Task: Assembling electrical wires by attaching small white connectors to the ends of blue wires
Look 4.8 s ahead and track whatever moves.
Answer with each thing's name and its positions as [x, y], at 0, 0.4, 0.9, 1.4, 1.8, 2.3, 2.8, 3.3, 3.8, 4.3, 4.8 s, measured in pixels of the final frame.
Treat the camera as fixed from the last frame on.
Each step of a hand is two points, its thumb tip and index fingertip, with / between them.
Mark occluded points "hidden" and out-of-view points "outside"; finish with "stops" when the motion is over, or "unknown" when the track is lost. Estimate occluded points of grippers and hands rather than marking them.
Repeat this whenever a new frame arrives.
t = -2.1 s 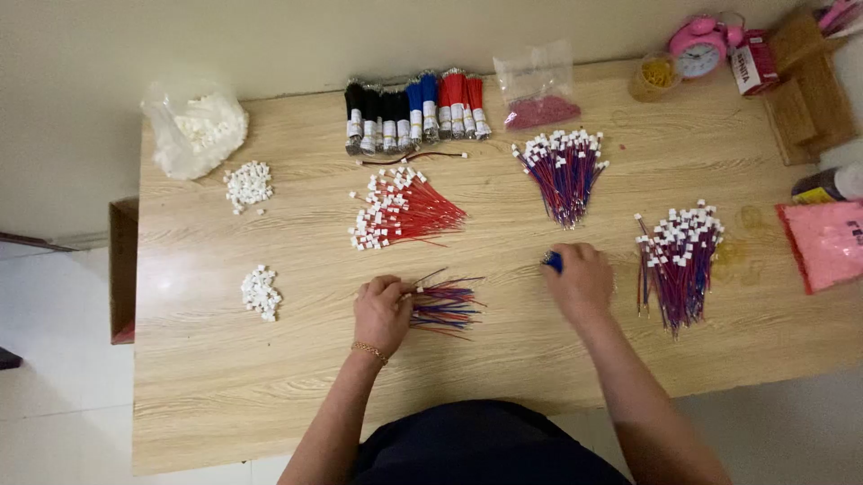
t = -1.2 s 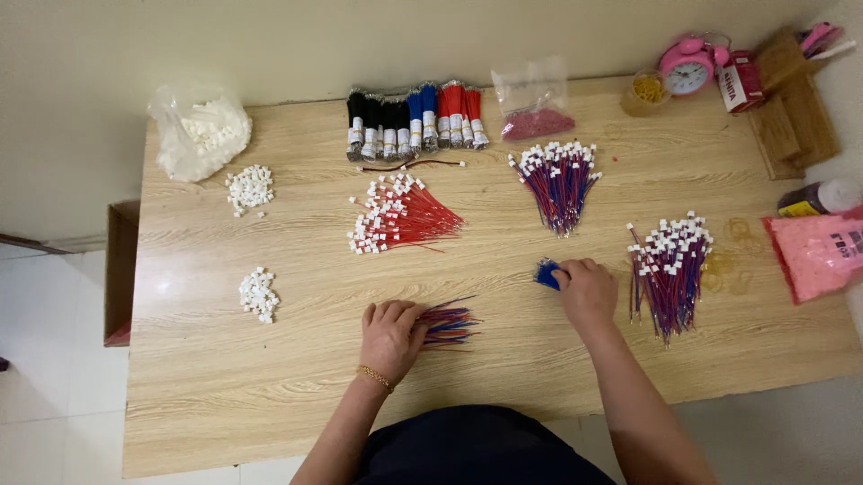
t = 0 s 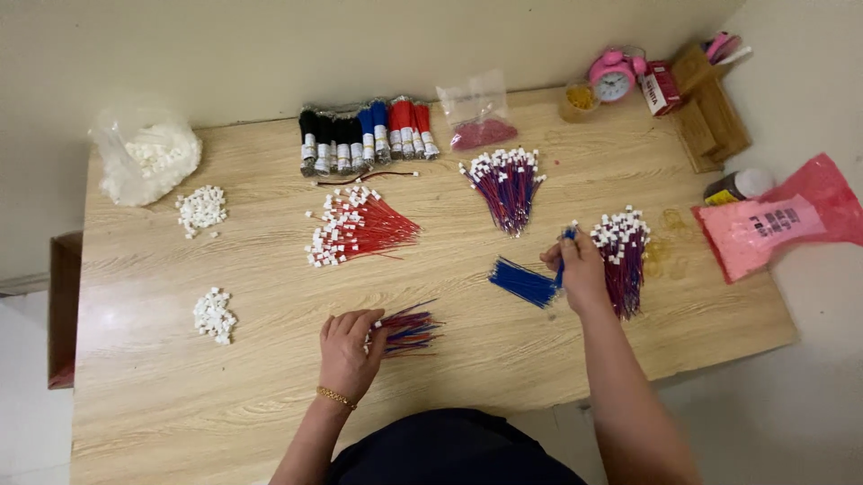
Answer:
small bunch of blue wires: [564, 259] [565, 264] [593, 254] [479, 281] [430, 287] [450, 298] [426, 278] [434, 270] [375, 271] [364, 296] [405, 290]
red wire with white connector: hidden hidden hidden hidden hidden hidden hidden hidden [364, 265] [369, 291] [373, 307]
left hand: [385, 330]/[382, 315] [495, 335]/[509, 287] [528, 331]/[525, 279] [464, 260]/[456, 227] [358, 267]/[363, 259] [352, 252]/[353, 242] [329, 249]/[326, 239] [345, 247]/[343, 239] [331, 272]/[332, 261] [335, 300]/[344, 287] [339, 306]/[343, 299]
right hand: [567, 240]/[557, 242] [566, 248]/[562, 248] [607, 232]/[596, 244] [480, 293]/[473, 284] [425, 290]/[423, 301] [442, 304]/[445, 310] [411, 282]/[416, 286] [420, 275]/[424, 276] [353, 278]/[361, 269] [344, 302]/[350, 297] [396, 262]/[386, 266]

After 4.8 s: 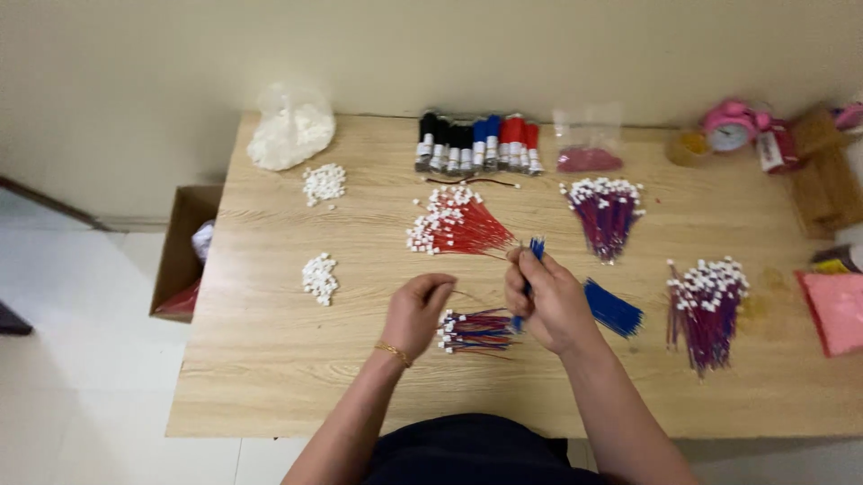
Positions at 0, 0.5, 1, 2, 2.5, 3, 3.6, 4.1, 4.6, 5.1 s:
small bunch of blue wires: [529, 280] [514, 299] [482, 292] [463, 296] [465, 310] [467, 326] [496, 295] [504, 269] [486, 268] [488, 288]
pile of loose blue wires: [612, 309] [612, 309] [601, 301] [591, 293] stops
red wire with white connector: [468, 296] [454, 305] [442, 313] [442, 313] [442, 313] [442, 313] [442, 313] [442, 313] hidden hidden
red wire with white connector: hidden hidden hidden hidden hidden hidden hidden hidden [454, 270] [466, 294]
left hand: [452, 285]/[455, 281] [511, 320]/[504, 298] [469, 313]/[475, 308] [449, 317]/[459, 315] [464, 324]/[467, 324] [452, 295]/[446, 271] [415, 258]/[416, 250] [429, 249]/[424, 244] [449, 274]/[448, 262] [457, 294]/[463, 287]
right hand: [525, 252]/[513, 255] [530, 268]/[520, 275] [591, 315]/[606, 278] [597, 285]/[591, 290] [484, 327]/[471, 306] [485, 330]/[475, 326] [494, 302]/[491, 296] [503, 273]/[498, 280] [472, 269]/[471, 269] [471, 291]/[472, 289]

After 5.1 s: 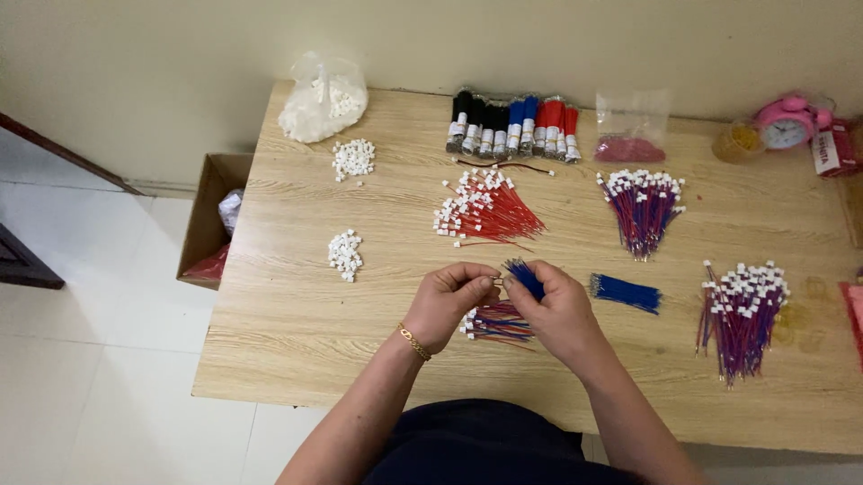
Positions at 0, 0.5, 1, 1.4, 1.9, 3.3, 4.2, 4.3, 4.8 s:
small bunch of blue wires: [525, 278] [524, 279] [518, 277] [513, 274] [551, 253] [522, 275] stops
red wire with white connector: [500, 282] [500, 284] [499, 279] [492, 289] [471, 291] hidden hidden hidden hidden
left hand: [489, 281]/[495, 274] [484, 281]/[493, 270] [492, 279]/[499, 270] [482, 288]/[486, 280] [462, 230]/[461, 221] [474, 270]/[482, 260] [488, 276]/[496, 269] stops
right hand: [507, 279]/[507, 277] [506, 285]/[515, 279] [505, 281]/[512, 277] [507, 279]/[509, 281] [542, 257]/[539, 250] [507, 277]/[508, 270] [510, 283]/[515, 280] stops

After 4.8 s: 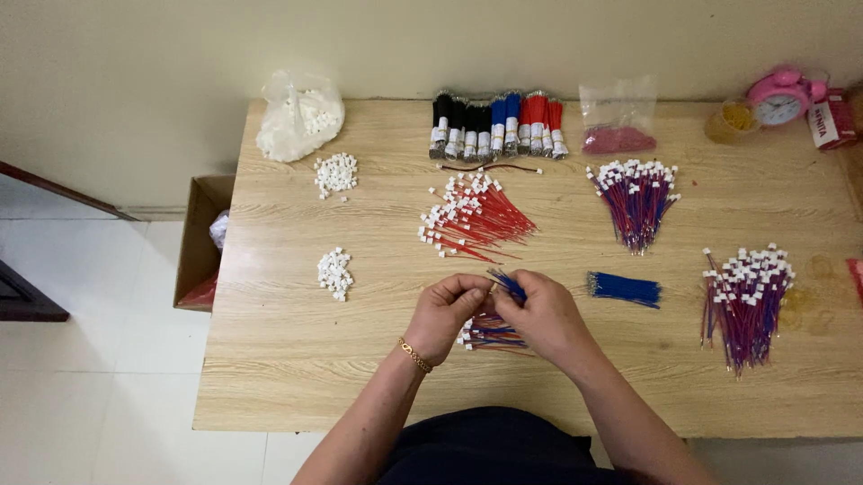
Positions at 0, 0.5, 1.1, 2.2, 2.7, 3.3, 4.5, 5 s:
small bunch of blue wires: [511, 286] [500, 291] [510, 281] [511, 291] [510, 289] [510, 289] [575, 345] [494, 302]
small pile of red-and-blue wires with connectors: [492, 331] [492, 331] [492, 331] [492, 331] [492, 331] [492, 331] [484, 326] [478, 347]
red wire with white connector: hidden [450, 309] [470, 290] [484, 295] [487, 296] [488, 295] hidden hidden
left hand: [482, 292]/[490, 284] [439, 314]/[443, 298] [442, 309]/[444, 298] [470, 293]/[476, 282] [476, 296]/[482, 285] [478, 295]/[483, 284] [475, 339]/[479, 320] [451, 267]/[450, 258]
right hand: [495, 293]/[501, 290] [495, 299]/[499, 301] [501, 288]/[500, 288] [494, 300]/[500, 293] [494, 299]/[502, 295] [497, 296]/[504, 293] [564, 346]/[575, 355] [486, 311]/[487, 304]

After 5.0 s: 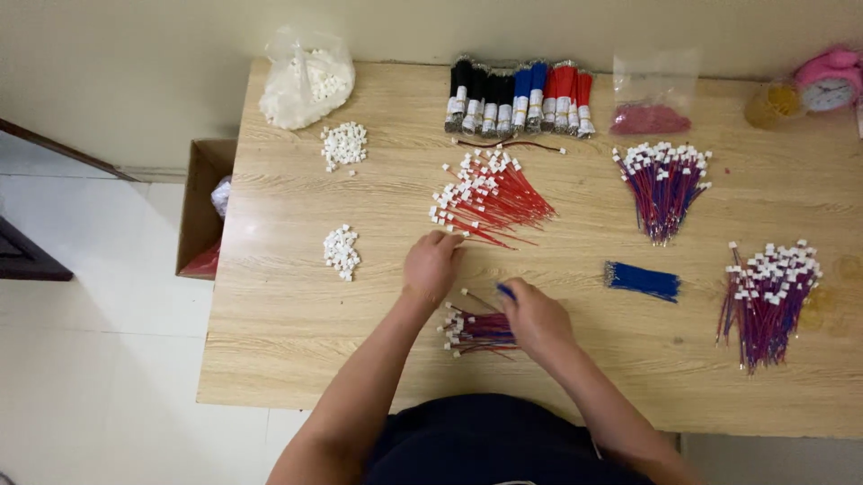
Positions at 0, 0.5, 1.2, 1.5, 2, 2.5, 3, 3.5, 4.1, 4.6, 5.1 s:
small bunch of blue wires: [507, 291] [533, 259] [526, 278] [527, 283] [528, 293] [524, 286] [510, 287] [559, 253] [515, 253] [519, 276] [519, 278]
red wire with white connector: hidden [487, 238] [493, 273] [492, 279] [496, 284] [496, 282] [490, 284] [488, 308] stops
red wire with white connector: hidden hidden hidden hidden hidden hidden [480, 252] [479, 245] [490, 251] [498, 266] [495, 271]
left hand: [462, 250]/[462, 241] [466, 239]/[464, 234] [479, 274]/[484, 265] [476, 274]/[490, 267] [479, 275]/[494, 270] [480, 276]/[493, 269] [478, 281]/[488, 275] [451, 255]/[449, 247] [479, 255]/[479, 246] [479, 270]/[482, 264] [484, 271]/[489, 264]
right hand: [498, 301]/[499, 292] [528, 265]/[523, 271] [504, 284]/[504, 275] [506, 292]/[509, 285] [512, 303]/[515, 298] [507, 293]/[514, 289] [493, 291]/[494, 288] [556, 256]/[547, 261] [518, 257]/[511, 261] [503, 277]/[503, 271] [500, 281]/[503, 271]

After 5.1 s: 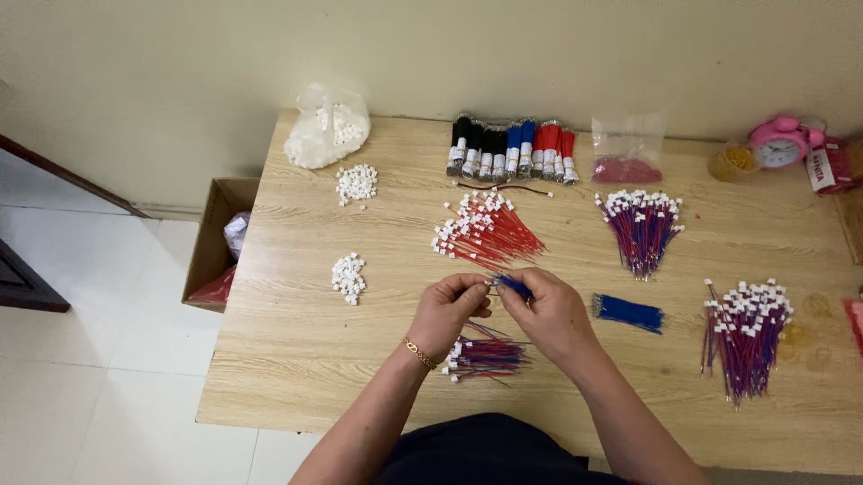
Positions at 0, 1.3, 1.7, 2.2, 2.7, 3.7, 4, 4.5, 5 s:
small bunch of blue wires: [515, 287] [521, 293] [508, 292] [560, 276] [541, 273] [530, 298] [528, 298] [525, 300] [531, 293]
red wire with white connector: [494, 287] [497, 290] [486, 324] [486, 324] [486, 324] hidden hidden hidden hidden
red wire with white connector: hidden hidden hidden [481, 262] [483, 267] [507, 291] [510, 292] [508, 294] [509, 282]
left hand: [484, 288]/[488, 282] [488, 291]/[492, 277] [476, 305]/[479, 295] [466, 261]/[466, 256] [456, 266]/[458, 262] [500, 291]/[498, 287] [499, 294]/[500, 289] [498, 291]/[496, 292] [487, 295]/[497, 285]
right hand: [499, 289]/[502, 282] [504, 299]/[512, 301] [505, 299]/[501, 307] [557, 280]/[549, 285] [530, 276]/[527, 274] [510, 301]/[506, 295] [506, 298]/[506, 299] [503, 301]/[504, 299] [513, 296]/[517, 295]

